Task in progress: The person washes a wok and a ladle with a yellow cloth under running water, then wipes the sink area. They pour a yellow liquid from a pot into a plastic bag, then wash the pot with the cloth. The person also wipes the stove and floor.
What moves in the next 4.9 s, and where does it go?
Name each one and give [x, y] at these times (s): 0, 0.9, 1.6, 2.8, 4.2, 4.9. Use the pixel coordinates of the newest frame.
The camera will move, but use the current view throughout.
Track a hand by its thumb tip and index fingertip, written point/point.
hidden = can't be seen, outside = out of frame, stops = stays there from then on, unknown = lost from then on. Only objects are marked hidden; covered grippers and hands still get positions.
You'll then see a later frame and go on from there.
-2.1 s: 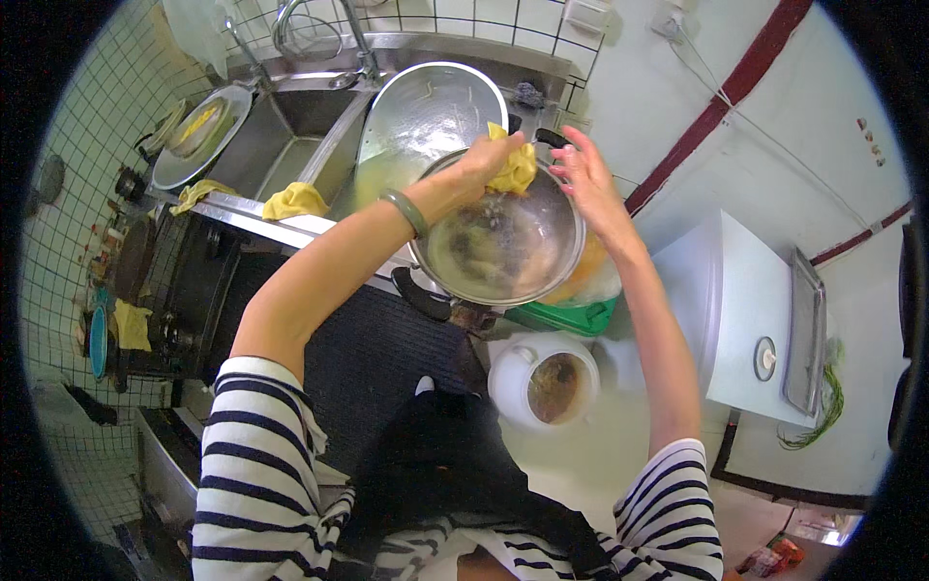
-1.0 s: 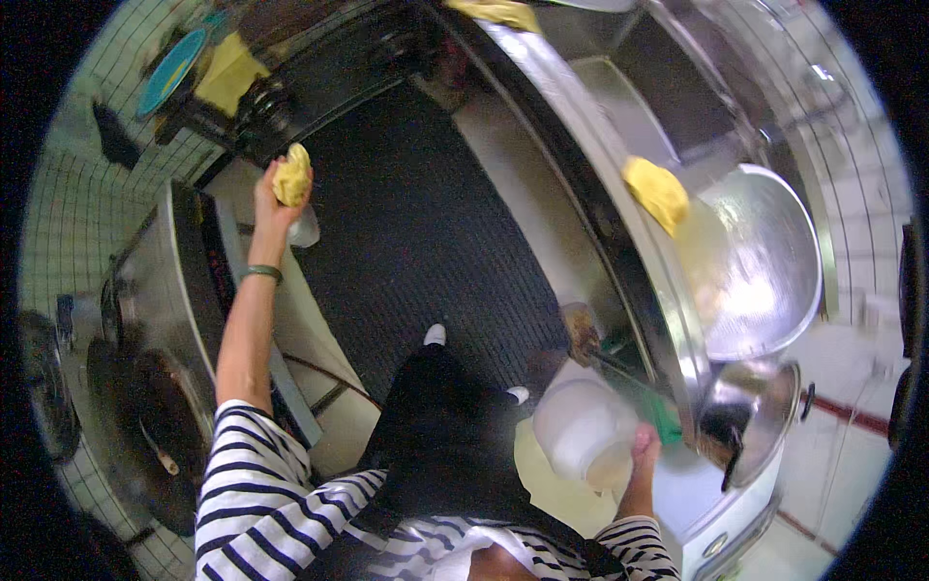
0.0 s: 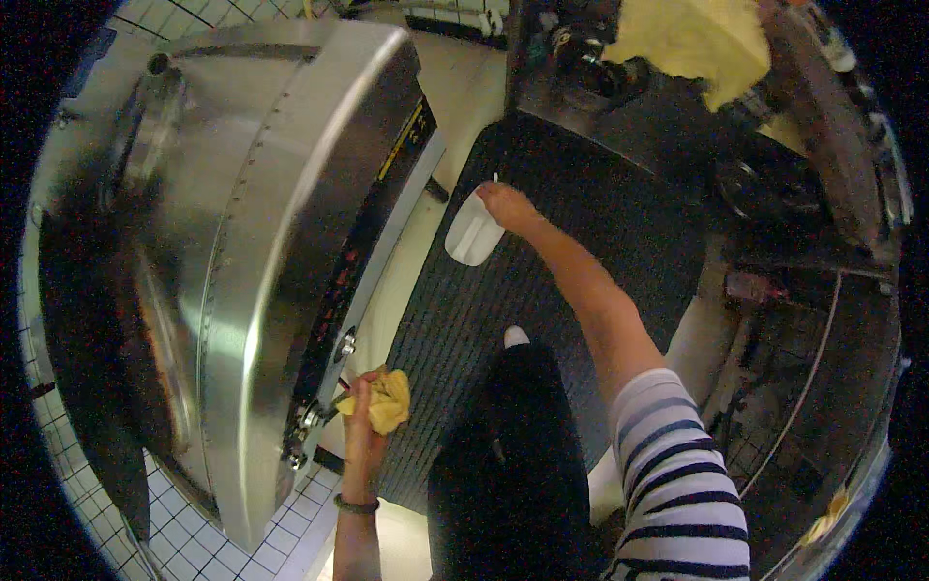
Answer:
yellow cloth: [383, 401] [424, 363] [548, 478] outside outside outside
left hand: [359, 385]/[374, 378] [399, 349]/[411, 343] [525, 453]/[560, 445] outside outside outside
right hand: [490, 206]/[485, 193] [501, 196]/[509, 219] [723, 463]/[707, 465] outside outside outside

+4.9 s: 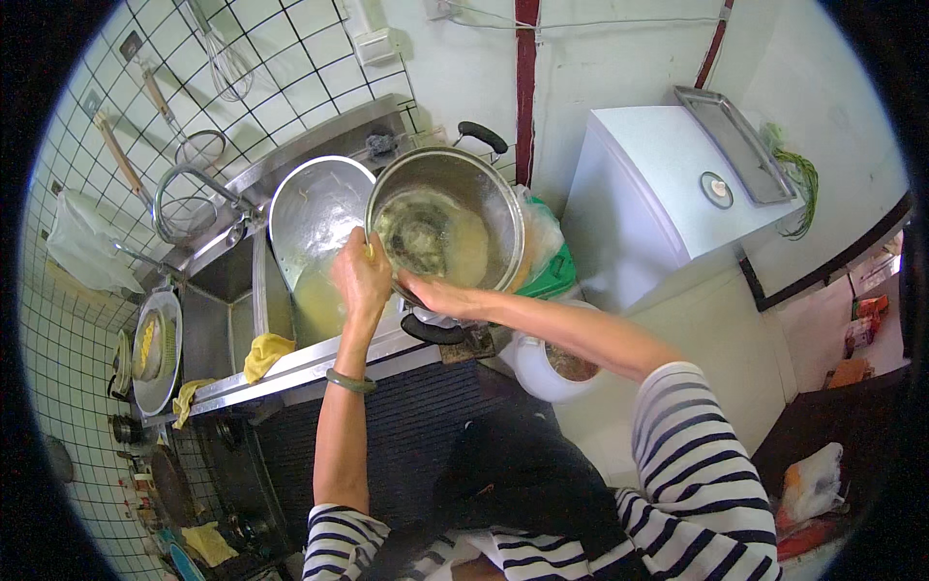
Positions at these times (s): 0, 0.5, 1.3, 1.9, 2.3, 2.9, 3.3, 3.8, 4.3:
yellow cloth: [369, 247] [401, 228] [390, 221] [386, 269] [382, 263] [396, 224] [404, 212] stops
steel pot with black handles: [446, 232] [472, 234] [465, 222] [460, 235] [458, 235] [470, 231] stops
left hand: [376, 233]/[368, 245] [406, 228]/[399, 219] [398, 226]/[396, 208] [389, 233]/[384, 215] [385, 236]/[380, 218] [405, 221]/[408, 199] [412, 219]/[409, 192] [406, 219]/[401, 191] [407, 221]/[398, 197]
right hand: [404, 272]/[393, 284] [488, 225]/[485, 220] [415, 206]/[413, 202] [416, 168]/[397, 191] [442, 298]/[444, 308] [491, 219]/[488, 217] [474, 292]/[472, 289] [520, 214]/[511, 202] [493, 247]/[490, 244]

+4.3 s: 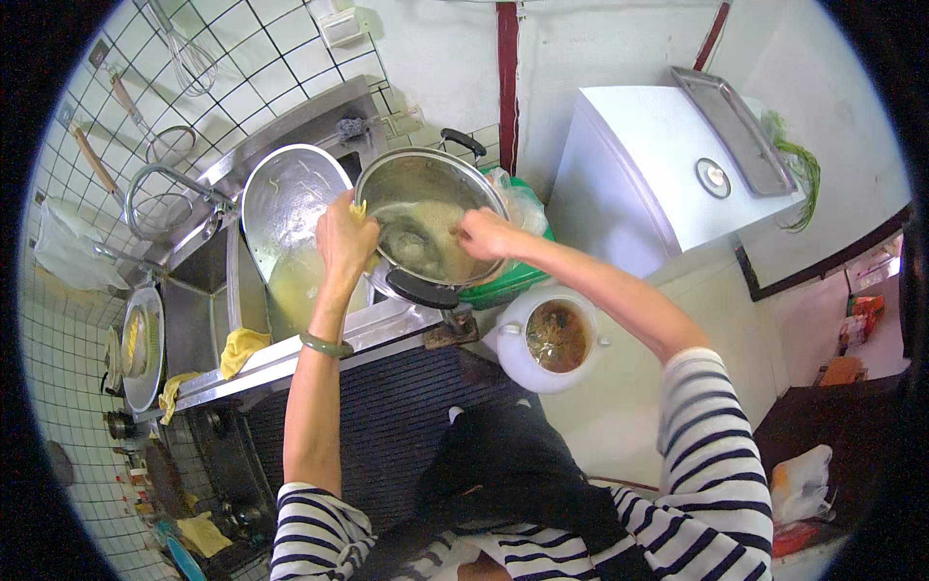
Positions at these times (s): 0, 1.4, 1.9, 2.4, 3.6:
yellow cloth: [357, 211] [424, 232] [532, 316] [549, 358] [509, 372]
steel pot with black handles: [431, 219] [492, 237] [528, 287] [559, 321] [550, 329]
left hand: [365, 218]/[357, 192] [430, 237]/[427, 201] [538, 312]/[531, 289] [557, 354]/[554, 337] [509, 351]/[504, 349]
right hand: [462, 239]/[460, 236] [449, 186]/[438, 206] [516, 272]/[514, 276] [592, 315]/[584, 326] [548, 368]/[546, 364]

